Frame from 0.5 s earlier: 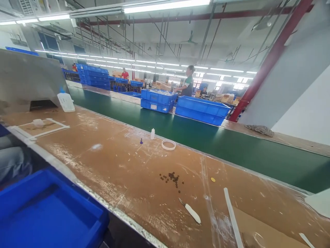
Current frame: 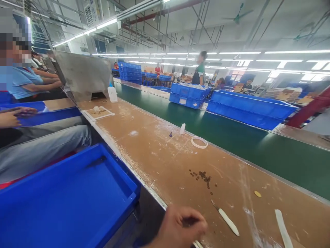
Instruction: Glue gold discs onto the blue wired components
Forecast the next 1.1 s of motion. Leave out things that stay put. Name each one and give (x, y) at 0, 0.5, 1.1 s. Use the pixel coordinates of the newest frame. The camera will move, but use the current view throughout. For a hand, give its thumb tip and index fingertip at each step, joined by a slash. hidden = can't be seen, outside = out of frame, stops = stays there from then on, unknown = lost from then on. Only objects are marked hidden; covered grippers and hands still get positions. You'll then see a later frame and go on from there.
left hand: (206, 225)/(203, 229) (174, 139)/(171, 142) (220, 198)/(232, 192)

